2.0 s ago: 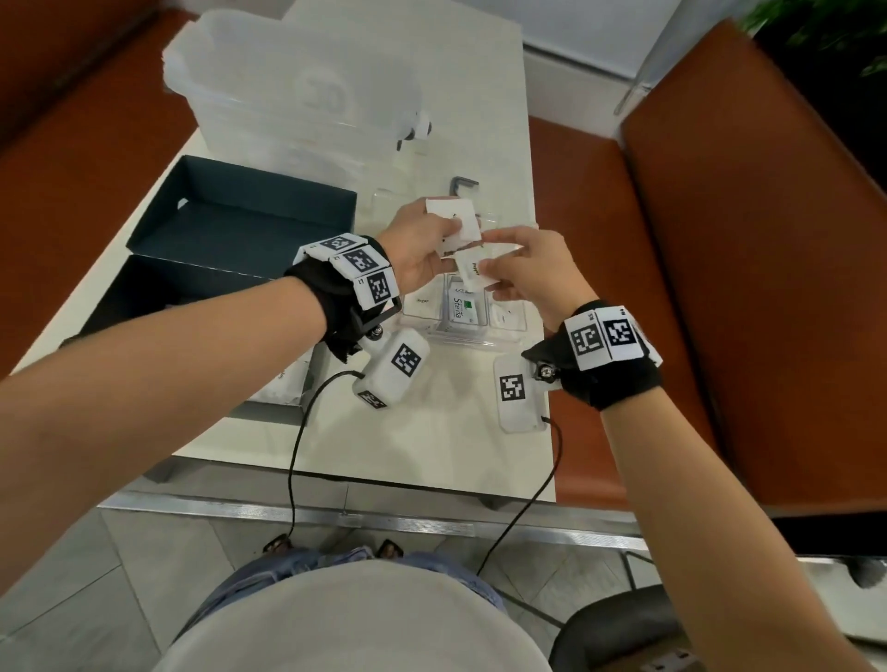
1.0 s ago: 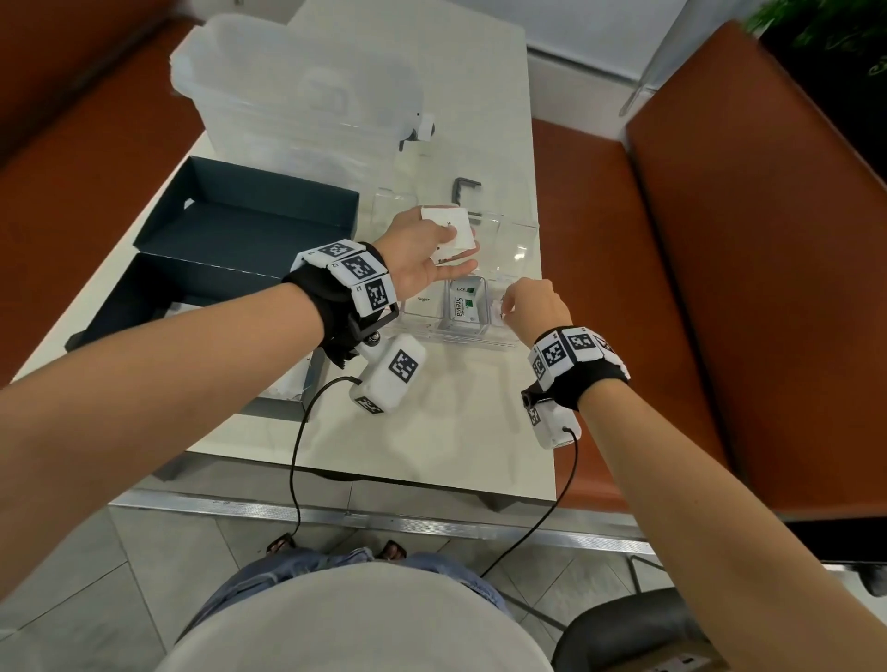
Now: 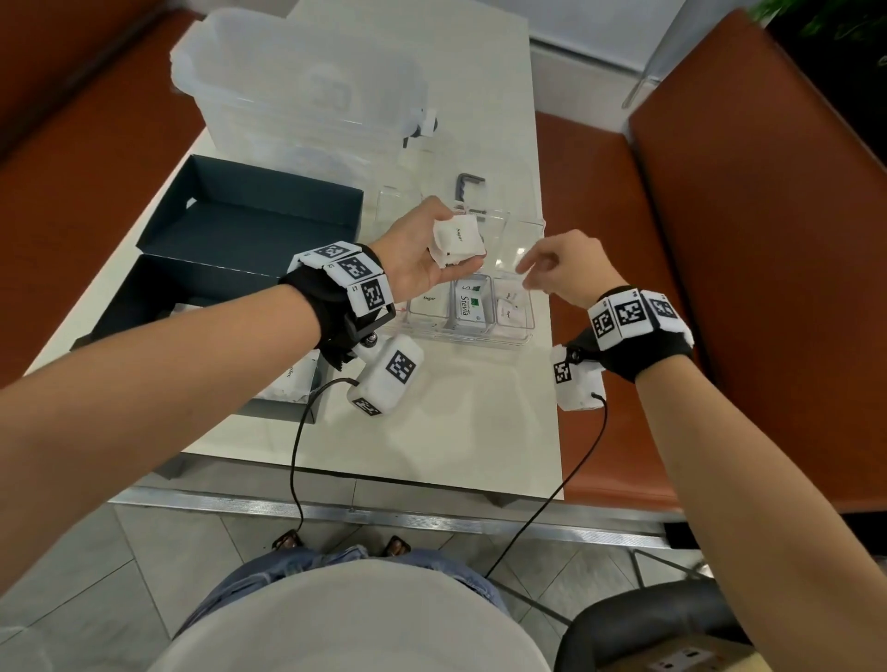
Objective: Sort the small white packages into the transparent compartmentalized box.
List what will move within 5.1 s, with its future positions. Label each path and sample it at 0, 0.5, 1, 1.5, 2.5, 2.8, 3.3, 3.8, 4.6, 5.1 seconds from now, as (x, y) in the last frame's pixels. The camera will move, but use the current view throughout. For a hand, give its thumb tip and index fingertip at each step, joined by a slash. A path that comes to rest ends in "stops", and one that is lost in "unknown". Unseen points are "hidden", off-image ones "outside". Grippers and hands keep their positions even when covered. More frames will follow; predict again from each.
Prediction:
small stack of white packets: (457, 240) (448, 235) (383, 221) (366, 224) (361, 223) (370, 222) (377, 227) (393, 229) (363, 228) (364, 228)
small white packet: hidden (486, 228) (458, 249) (428, 290) (428, 298) (422, 300) (426, 302) (426, 302) (426, 302) hidden
left hand: (458, 222)/(469, 227) (463, 238)/(462, 220) (395, 220)/(393, 202) (378, 222)/(375, 205) (373, 221)/(370, 205) (381, 220)/(380, 202) (372, 206)/(386, 205) (412, 230)/(408, 215) (378, 230)/(382, 217) (380, 232)/(384, 217)
right hand: (527, 280)/(521, 272) (482, 232)/(494, 232) (466, 252)/(452, 242) (444, 272)/(440, 276) (438, 308)/(434, 290) (441, 295)/(433, 290) (429, 258)/(422, 261) (426, 229)/(432, 223) (455, 259)/(445, 259) (452, 268)/(443, 270)

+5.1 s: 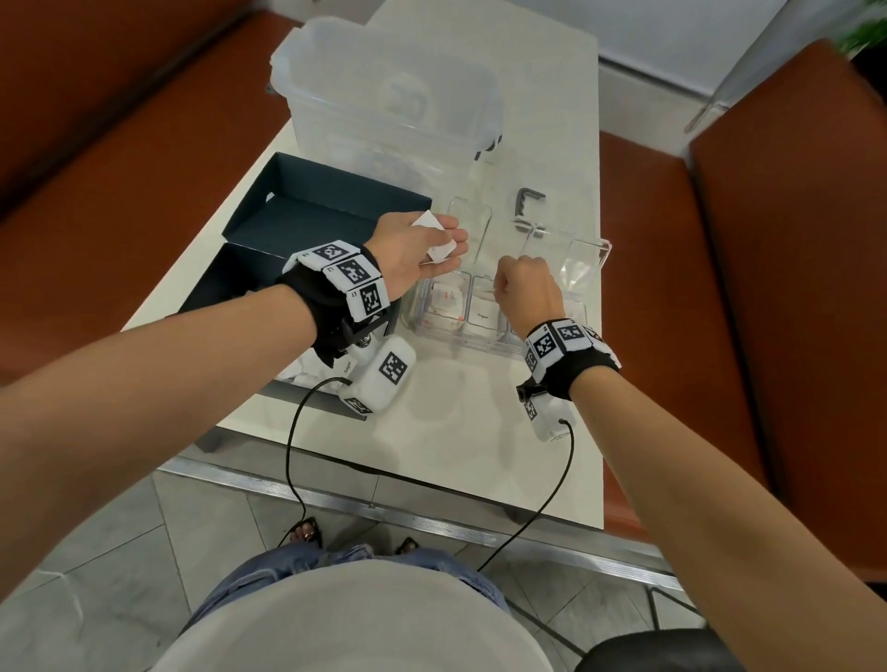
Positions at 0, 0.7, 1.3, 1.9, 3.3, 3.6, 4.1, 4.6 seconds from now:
small stack of white packets: (435, 237) (449, 246) (469, 255) (447, 294) hidden hidden hidden hidden
left hand: (451, 242)/(456, 228) (448, 226)/(471, 234) (483, 235)/(470, 233) (428, 225)/(435, 225) (219, 262)/(226, 248) stops
right hand: (512, 283)/(502, 283) (503, 275)/(488, 274) (472, 236)/(472, 228) (462, 277)/(460, 279) (301, 375)/(273, 335) (296, 382)/(287, 357) (312, 387)/(313, 359) (326, 389)/(320, 359)

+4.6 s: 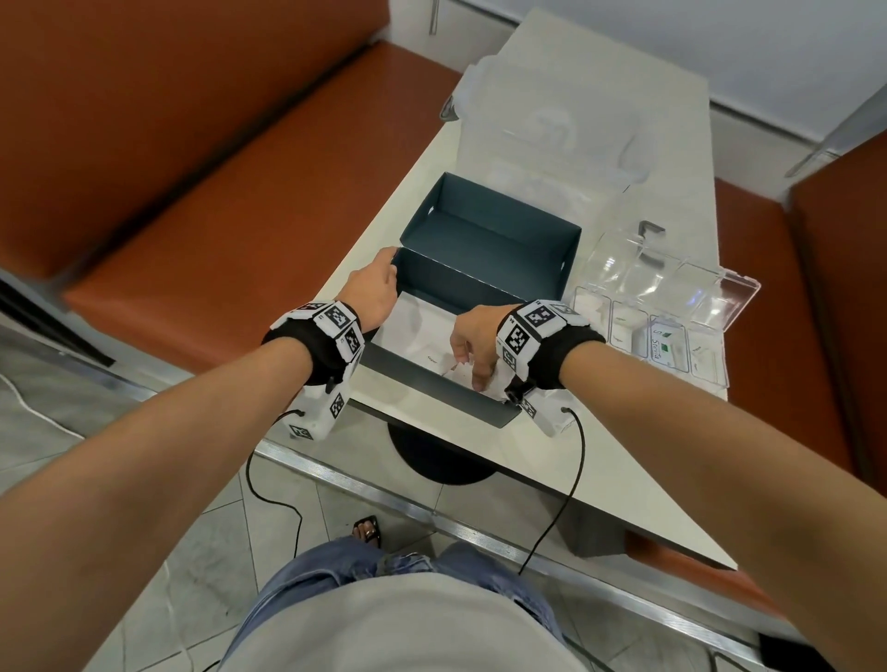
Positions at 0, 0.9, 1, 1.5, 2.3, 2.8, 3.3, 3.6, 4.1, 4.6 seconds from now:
bunch of white packets: hidden (490, 277) (503, 261) (592, 248) (611, 257) (604, 256) (605, 250) (607, 252) (611, 262) (652, 255)
small white packet: hidden hidden hidden hidden (659, 320) (632, 329) stops
white and green Stevia packet: hidden hidden hidden hidden hidden hidden hidden hidden (622, 270) (687, 286)
left hand: (392, 265)/(395, 248) (411, 206)/(412, 185) (457, 171)/(461, 169) (606, 261)/(635, 250) (644, 275)/(640, 269) (637, 271)/(631, 265) (639, 264)/(634, 258) (638, 266)/(634, 261) (627, 246)/(636, 261) (675, 274)/(684, 263)
right hand: (474, 390)/(465, 362) (500, 267)/(503, 267) (515, 249)/(518, 249) (594, 228)/(600, 239) (669, 313)/(665, 305) (643, 326)/(641, 319) (647, 312)/(628, 310) (653, 318)/(628, 317) (634, 311)/(626, 306) (697, 282)/(701, 278)

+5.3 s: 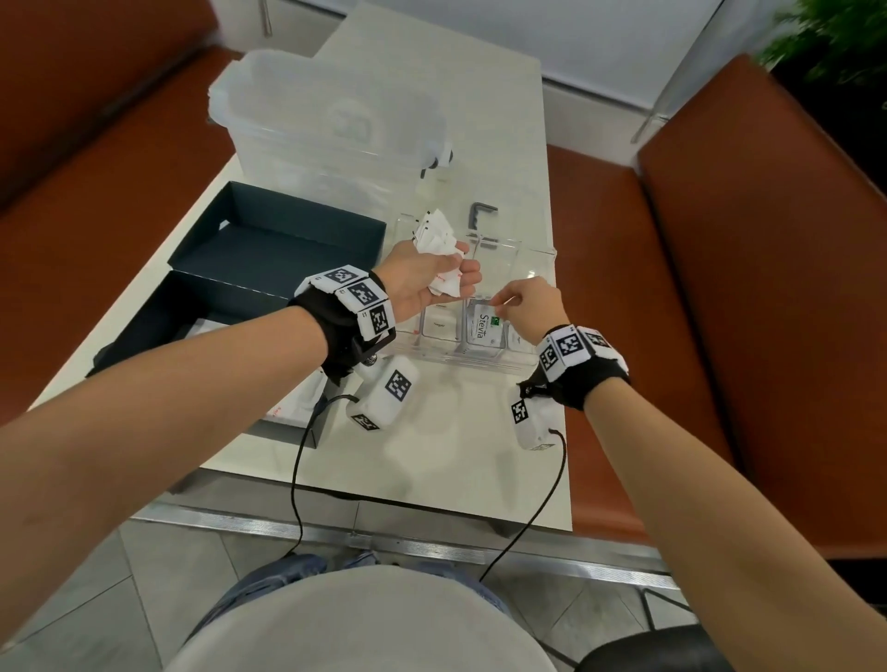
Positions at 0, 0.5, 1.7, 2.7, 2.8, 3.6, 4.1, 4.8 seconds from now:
bunch of white packets: (439, 249) (430, 250) (428, 258) (401, 234) (397, 234) (329, 229) (332, 230) (333, 235)
white packet with red print: hidden hidden (470, 259) (436, 245) (428, 248) (397, 314) (388, 311) (396, 314)
left hand: (462, 261)/(466, 253) (451, 261)/(455, 251) (454, 259)/(460, 264) (423, 255)/(430, 238) (419, 256)/(421, 239) (354, 242)/(360, 235) stops
right hand: (501, 307)/(494, 306) (483, 338)/(470, 329) (477, 258)/(475, 258) (437, 255)/(454, 243) (436, 240)/(447, 230) (399, 307)/(398, 295) (414, 319)/(401, 322) (402, 324)/(394, 298)

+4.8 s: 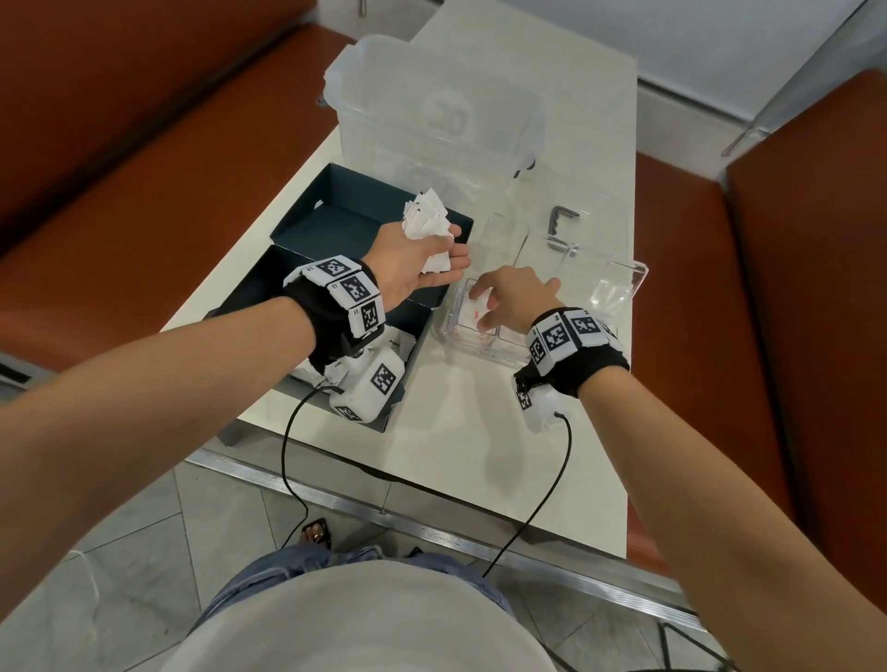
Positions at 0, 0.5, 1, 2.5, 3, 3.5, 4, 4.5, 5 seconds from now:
bunch of white packets: (428, 229) (442, 242) (484, 244) (441, 238) (473, 245) (515, 244) (531, 254) (543, 259) (554, 267)
white packet with red print: hidden (446, 257) (512, 260) (477, 313) (480, 318) hidden hidden hidden hidden
white packet with dark print: hidden hidden hidden (455, 258) (494, 269) (544, 285) (567, 282) (568, 297) (620, 303)
left hand: (450, 245)/(455, 236) (461, 226)/(469, 244) (493, 243)/(512, 253) (451, 248)/(459, 241) (492, 242)/(501, 251) (537, 259)/(542, 257) (540, 258)/(560, 259) (566, 273)/(565, 276) (577, 273)/(574, 277)
right hand: (479, 323)/(473, 296) (499, 239)/(494, 228) (514, 257)/(517, 242) (475, 307)/(481, 291) (503, 264)/(511, 262) (557, 272)/(560, 261) (577, 275)/(583, 277) (573, 285)/(577, 269) (632, 298)/(638, 293)

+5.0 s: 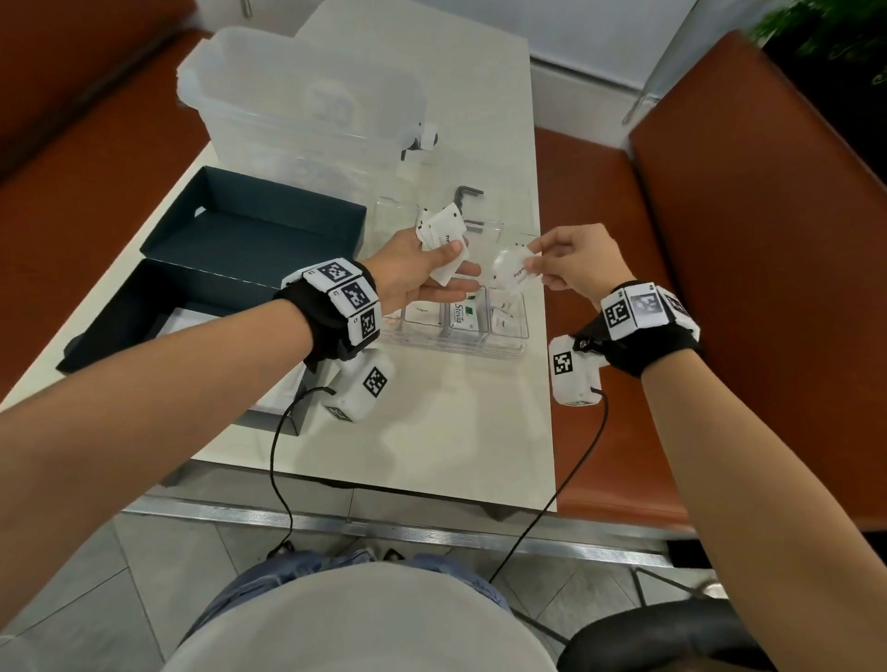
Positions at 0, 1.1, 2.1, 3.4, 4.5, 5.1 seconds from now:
bunch of white packets: (442, 241) (447, 246) (442, 249) (423, 269) (450, 269) (446, 268)
white packet with dark print: (511, 267) hidden (502, 320) hidden hidden hidden
white packet with dark print: hidden hidden (469, 253) (444, 245) (508, 318) (503, 315)
left hand: (462, 244)/(465, 249) (467, 250)/(472, 253) (432, 234)/(451, 246) (440, 248)/(446, 277) (460, 249)/(474, 277) (454, 249)/(468, 278)
right hand: (524, 262)/(530, 257) (503, 326)/(492, 318) (476, 244)/(475, 236) (451, 227)/(443, 216) (513, 307)/(506, 304) (501, 324)/(493, 307)

